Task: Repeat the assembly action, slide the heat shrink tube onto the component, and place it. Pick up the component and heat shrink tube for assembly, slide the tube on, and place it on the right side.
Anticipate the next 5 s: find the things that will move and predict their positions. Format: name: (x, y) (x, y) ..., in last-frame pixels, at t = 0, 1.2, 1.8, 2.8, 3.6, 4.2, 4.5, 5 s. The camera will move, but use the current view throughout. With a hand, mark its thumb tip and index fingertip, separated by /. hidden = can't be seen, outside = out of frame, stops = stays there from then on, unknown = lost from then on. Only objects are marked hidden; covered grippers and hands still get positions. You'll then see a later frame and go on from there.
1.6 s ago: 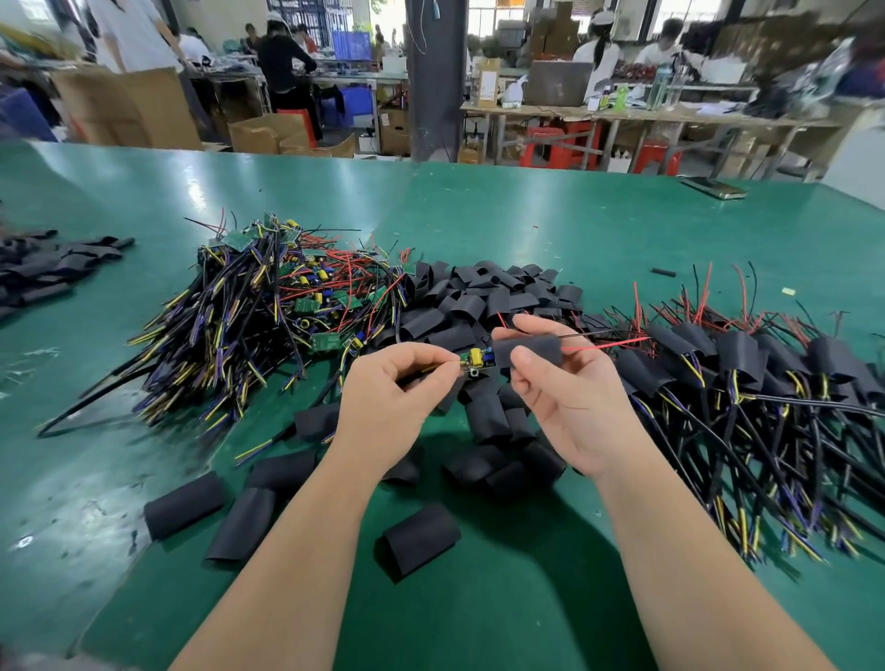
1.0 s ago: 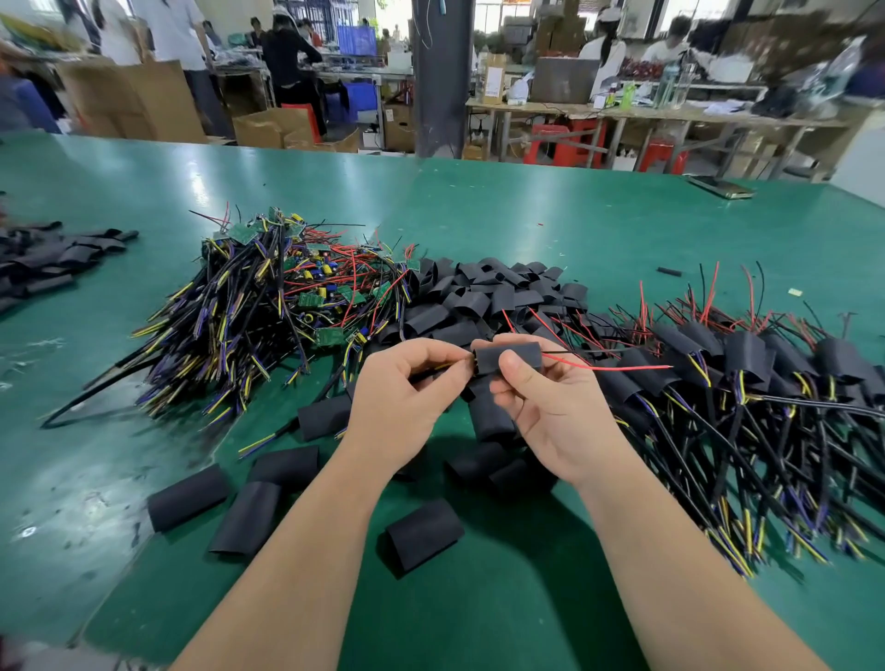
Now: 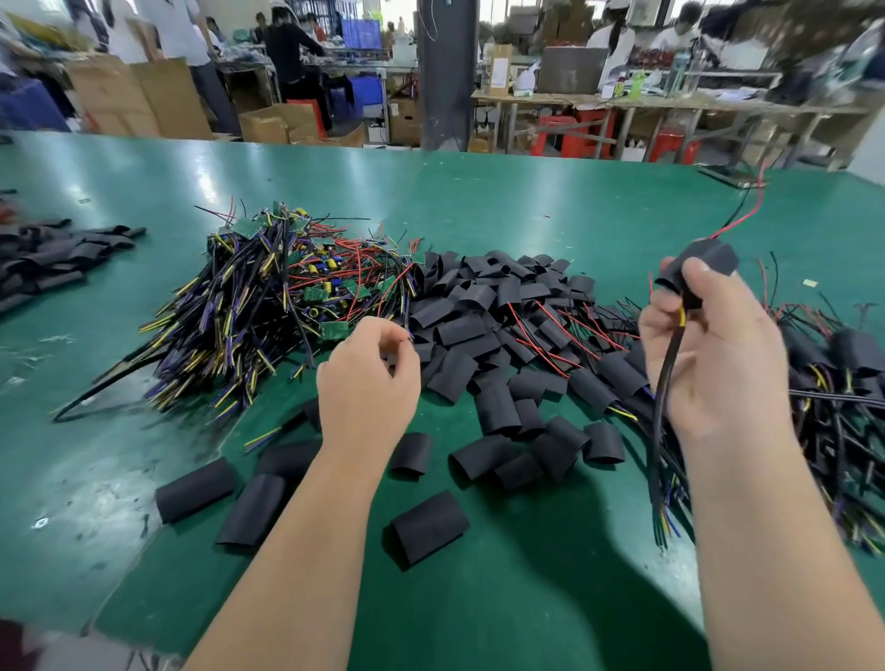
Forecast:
circuit board with wires: (689, 281) (663, 423) stops
black heat shrink tube: (697, 268) (656, 422) stops
circuit board with wires: hidden (434, 325) (474, 360) (430, 323) (429, 327) (468, 339) (466, 337) (487, 344)
black heat shrink tube: (430, 527) (430, 527) (430, 527) (540, 338) (646, 296) (526, 335) (522, 337) (506, 346)
left hand: (403, 342)/(407, 338) (379, 321)/(395, 312) (446, 339)/(458, 349) (393, 316)/(412, 337) (392, 316)/(412, 339) (429, 322)/(445, 340) (430, 324)/(446, 346) (448, 327)/(464, 348)
right hand: (673, 269)/(688, 264) (492, 379)/(487, 347) (494, 357)/(498, 349) (520, 338)/(563, 355) (693, 282)/(623, 263) (518, 349)/(519, 314) (504, 358)/(512, 319) (483, 364)/(500, 334)

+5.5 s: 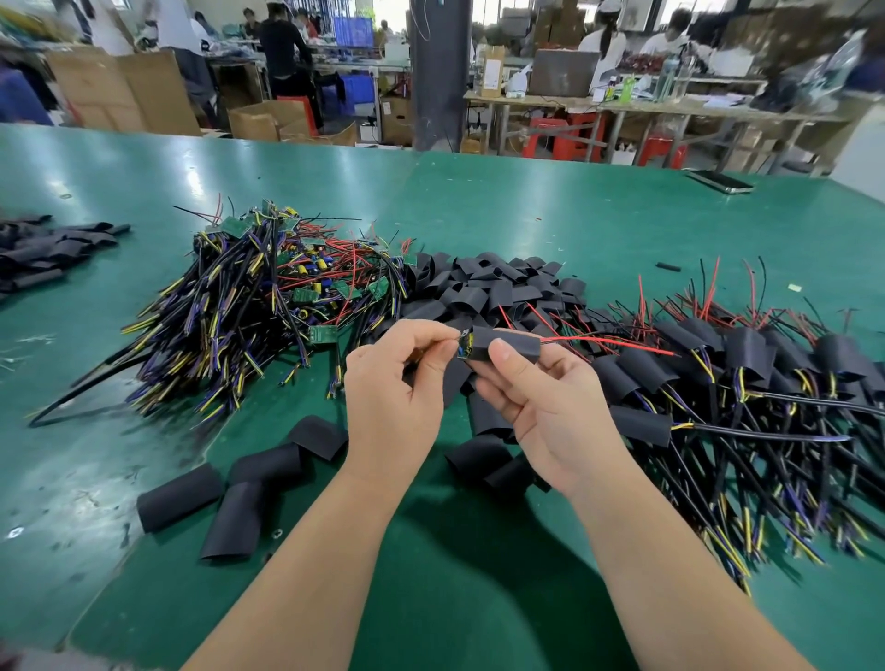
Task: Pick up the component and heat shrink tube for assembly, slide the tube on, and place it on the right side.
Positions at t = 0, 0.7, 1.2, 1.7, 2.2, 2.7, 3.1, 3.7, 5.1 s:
circuit board with wires: (487, 343) (625, 295) (676, 303) hidden hidden hidden hidden hidden hidden
black heat shrink tube: (505, 346) (635, 291) (675, 299) hidden hidden hidden hidden hidden hidden
circuit board with wires: hidden hidden hidden hidden (403, 309) (403, 309) (403, 309) (403, 309) (488, 346)
left hand: (450, 335)/(458, 331) (446, 351)/(453, 296) (360, 361)/(360, 358) (363, 328)/(353, 312) (451, 391)/(461, 379) (249, 394)/(186, 382) (348, 402)/(285, 387) (250, 304)/(216, 276) (433, 321)/(447, 356)
right hand: (496, 357)/(490, 341) (623, 296)/(619, 295) (689, 290)/(687, 288) (570, 350)/(554, 343) (467, 373)/(439, 372) (476, 397)/(454, 383) (476, 401)/(452, 385) (467, 401)/(451, 372) (520, 340)/(564, 354)

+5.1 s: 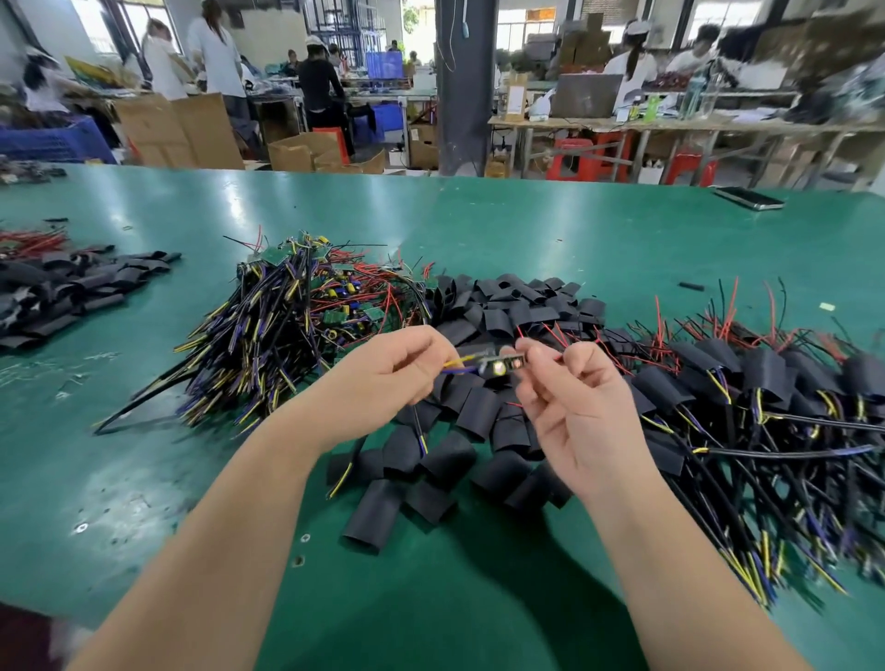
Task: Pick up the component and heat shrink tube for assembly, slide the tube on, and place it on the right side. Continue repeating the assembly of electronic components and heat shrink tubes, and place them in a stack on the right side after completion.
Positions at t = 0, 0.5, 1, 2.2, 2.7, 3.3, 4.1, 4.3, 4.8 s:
circuit board with wires: (499, 365) (509, 372) (494, 382) (431, 354) (421, 345) (475, 373) (481, 384) (484, 389) (477, 386)
black heat shrink tube: hidden hidden hidden (469, 426) (625, 329) (521, 356) (497, 380) (489, 389) (482, 385)
left hand: (448, 342)/(461, 374) (473, 357)/(475, 383) (470, 392)/(471, 409) (391, 369)/(417, 378) (383, 364)/(408, 375) (434, 383)/(454, 400) (446, 386)/(464, 380) (447, 388)/(469, 382) (448, 383)/(446, 374)
right hand: (529, 360)/(571, 374) (532, 353)/(560, 359) (519, 362)/(552, 374) (464, 440)/(451, 377) (630, 333)/(621, 333) (524, 367)/(525, 339) (502, 395)/(491, 356) (493, 412)/(485, 368) (476, 404)/(465, 368)

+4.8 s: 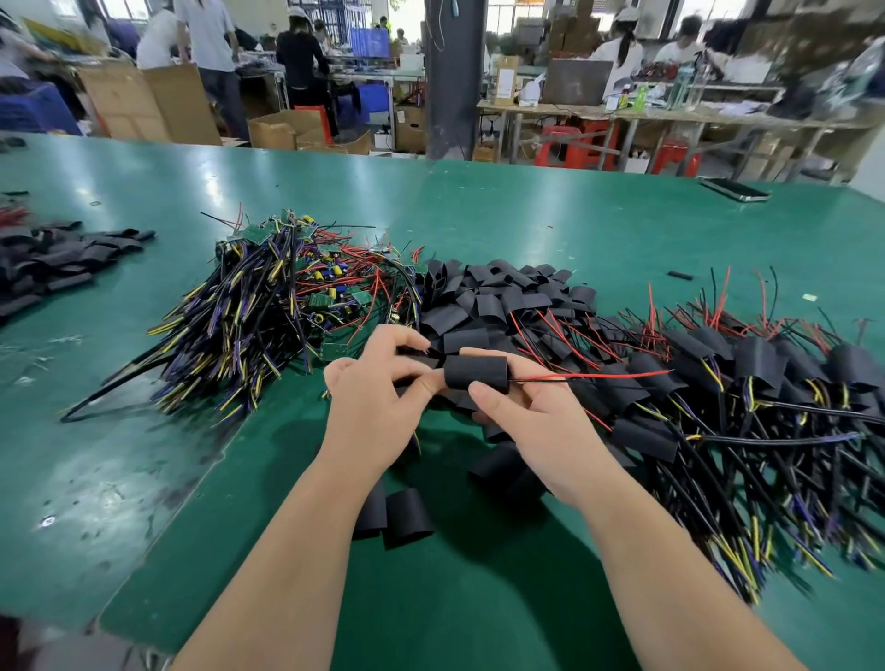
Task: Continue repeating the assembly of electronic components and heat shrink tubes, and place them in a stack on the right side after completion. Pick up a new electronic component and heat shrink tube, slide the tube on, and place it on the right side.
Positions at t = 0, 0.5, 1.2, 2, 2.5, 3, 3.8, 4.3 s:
circuit board with wires: (473, 372) (626, 306) hidden hidden hidden hidden hidden hidden
black heat shrink tube: (477, 372) (633, 305) hidden hidden hidden hidden hidden hidden
circuit board with wires: hidden hidden hidden hidden hidden hidden (428, 280) (544, 356)
bunch of sleeved wired components: (740, 415) (740, 415) (750, 413) (785, 413) (783, 412) (766, 412) stops
left hand: (442, 370)/(441, 360) (419, 340)/(423, 340) (405, 351)/(413, 350) (406, 355)/(414, 352) (390, 361)/(397, 355) (370, 357)/(374, 343) (381, 326)/(384, 336) (442, 365)/(459, 357)
right hand: (471, 391)/(460, 354) (634, 293)/(619, 309) (586, 411)/(612, 362) (675, 380)/(692, 353) (620, 367)/(624, 341) (590, 378)/(601, 370) (559, 384)/(543, 384) (532, 367)/(527, 337)

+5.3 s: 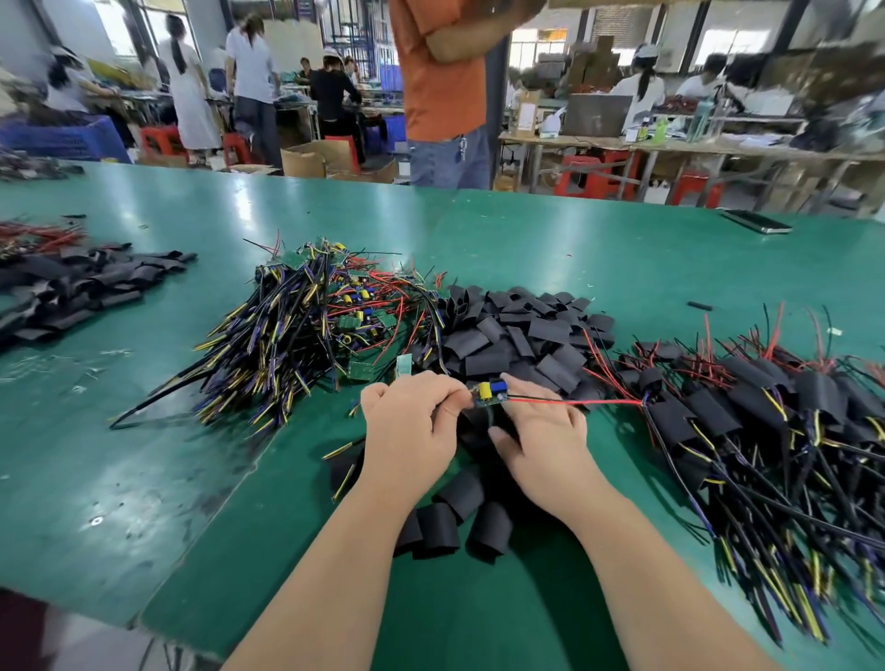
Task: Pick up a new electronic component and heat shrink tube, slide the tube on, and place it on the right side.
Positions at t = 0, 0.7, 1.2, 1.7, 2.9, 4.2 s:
circuit board with wires: (489, 392) (472, 383) (440, 358) (467, 371) (510, 407) (502, 403)
black heat shrink tube: hidden (488, 418) (631, 362) (591, 363) (526, 402) (508, 402)
left hand: (457, 389)/(470, 403) (430, 383)/(450, 398) (403, 364)/(427, 378) (429, 375)/(449, 390) (487, 413)/(499, 418) (478, 405)/(480, 406)
right hand: (493, 425)/(485, 386) (479, 437)/(504, 432) (629, 353)/(609, 351) (582, 367)/(576, 345) (516, 420)/(510, 388) (482, 410)/(477, 377)

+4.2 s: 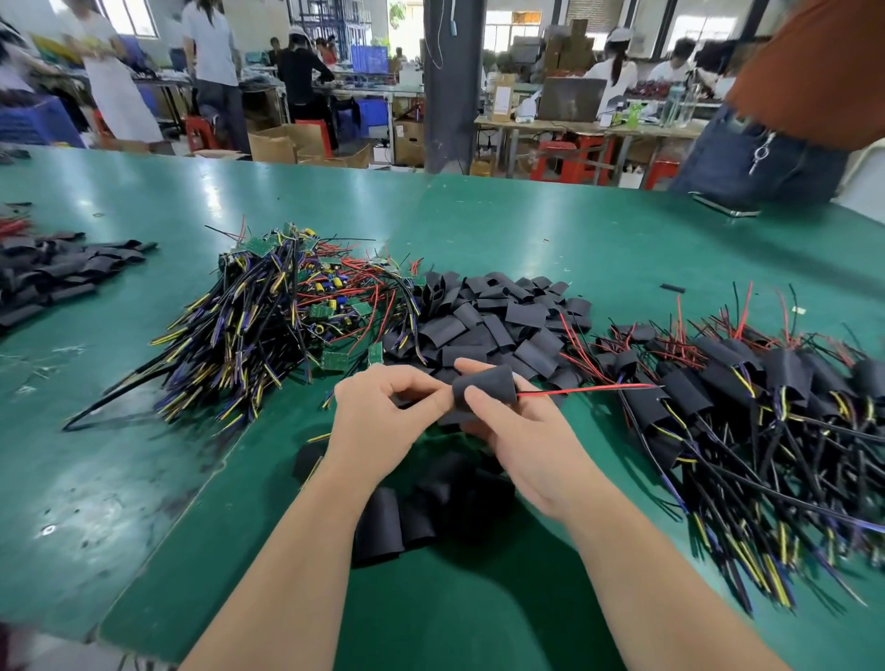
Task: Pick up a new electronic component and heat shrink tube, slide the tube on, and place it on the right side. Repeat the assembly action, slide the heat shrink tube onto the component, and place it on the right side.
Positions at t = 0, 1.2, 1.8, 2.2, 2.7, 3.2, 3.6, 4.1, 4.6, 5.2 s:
circuit board with wires: hidden hidden (484, 381) (489, 390) (438, 371) (417, 362) (411, 361) (406, 357) (396, 371) (405, 373)
black heat shrink tube: hidden hidden hidden hidden hidden (475, 417) (476, 419) (488, 421) (547, 385) (587, 353)
left hand: (455, 392)/(457, 394) (348, 363)/(353, 365) (453, 380)/(458, 392) (474, 397)/(475, 393) (393, 378)/(403, 397) (373, 370)/(391, 381) (365, 374)/(388, 378) (357, 373)/(381, 375) (346, 381)/(364, 389) (355, 377)/(375, 391)
right hand: (460, 397)/(453, 364) (532, 390)/(518, 382) (487, 377)/(501, 376) (490, 370)/(500, 380) (480, 413)/(462, 403) (476, 426)/(484, 418) (471, 420)/(478, 406) (476, 421)/(468, 393) (551, 356)/(536, 342) (593, 333)/(581, 332)

